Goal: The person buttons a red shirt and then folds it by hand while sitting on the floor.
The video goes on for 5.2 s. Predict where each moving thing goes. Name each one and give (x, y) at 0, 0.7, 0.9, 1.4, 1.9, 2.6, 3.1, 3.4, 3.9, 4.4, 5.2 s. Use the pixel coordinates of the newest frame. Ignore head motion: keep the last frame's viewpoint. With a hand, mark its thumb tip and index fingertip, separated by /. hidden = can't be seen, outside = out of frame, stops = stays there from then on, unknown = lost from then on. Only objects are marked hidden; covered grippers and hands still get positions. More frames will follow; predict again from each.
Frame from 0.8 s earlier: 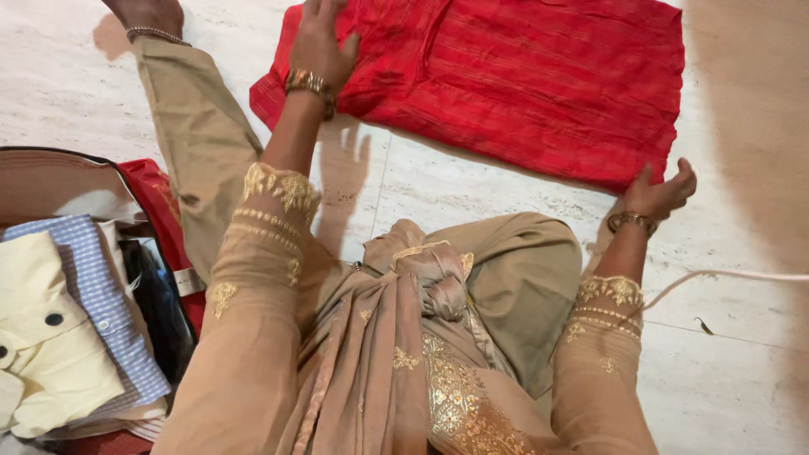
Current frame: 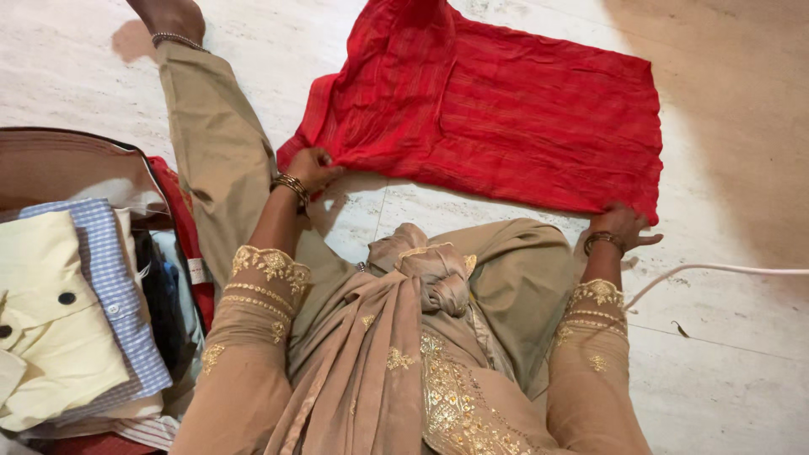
red striped shirt: (487, 107) (470, 111) (470, 108) (479, 100) (482, 104) (474, 124) (479, 123) (468, 119) (456, 120) (446, 120) (436, 121)
left hand: (342, 169)/(327, 168) (350, 175)/(343, 173) (345, 174)/(340, 150) (284, 155)/(277, 144) (305, 5)/outside (355, 188)/(354, 166) (363, 173)/(356, 143) (342, 169)/(346, 158) (358, 173)/(348, 165) stops
right hand: (600, 214)/(602, 206) (404, 190)/(402, 148) (385, 192)/(379, 154) (408, 160)/(400, 147) (382, 173)/(373, 163) (509, 190)/(515, 166) (552, 216)/(568, 191) (565, 227)/(572, 209) (555, 156)/(563, 147) (432, 172)/(423, 169) (428, 99)/(430, 92)

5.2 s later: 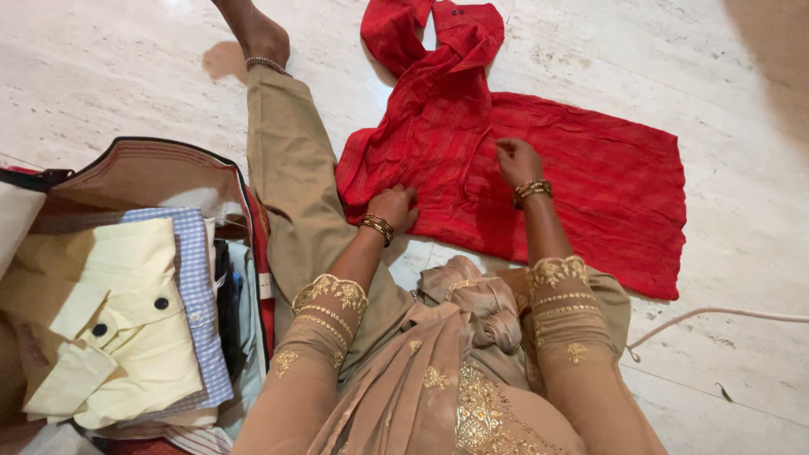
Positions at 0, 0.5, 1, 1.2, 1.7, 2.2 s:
red striped shirt: (506, 171) (463, 152) (502, 163) (509, 174) (511, 176) (517, 169)
left hand: (416, 209)/(412, 200) (412, 211)/(410, 197) (419, 208)/(417, 192) (419, 203)/(417, 193) (415, 192)/(418, 191) (422, 197)/(422, 199)
right hand: (499, 148)/(500, 142) (466, 47)/(470, 62) (602, 156)/(607, 144) (588, 191)/(591, 186) (613, 170)/(591, 160) (635, 224)/(633, 232)

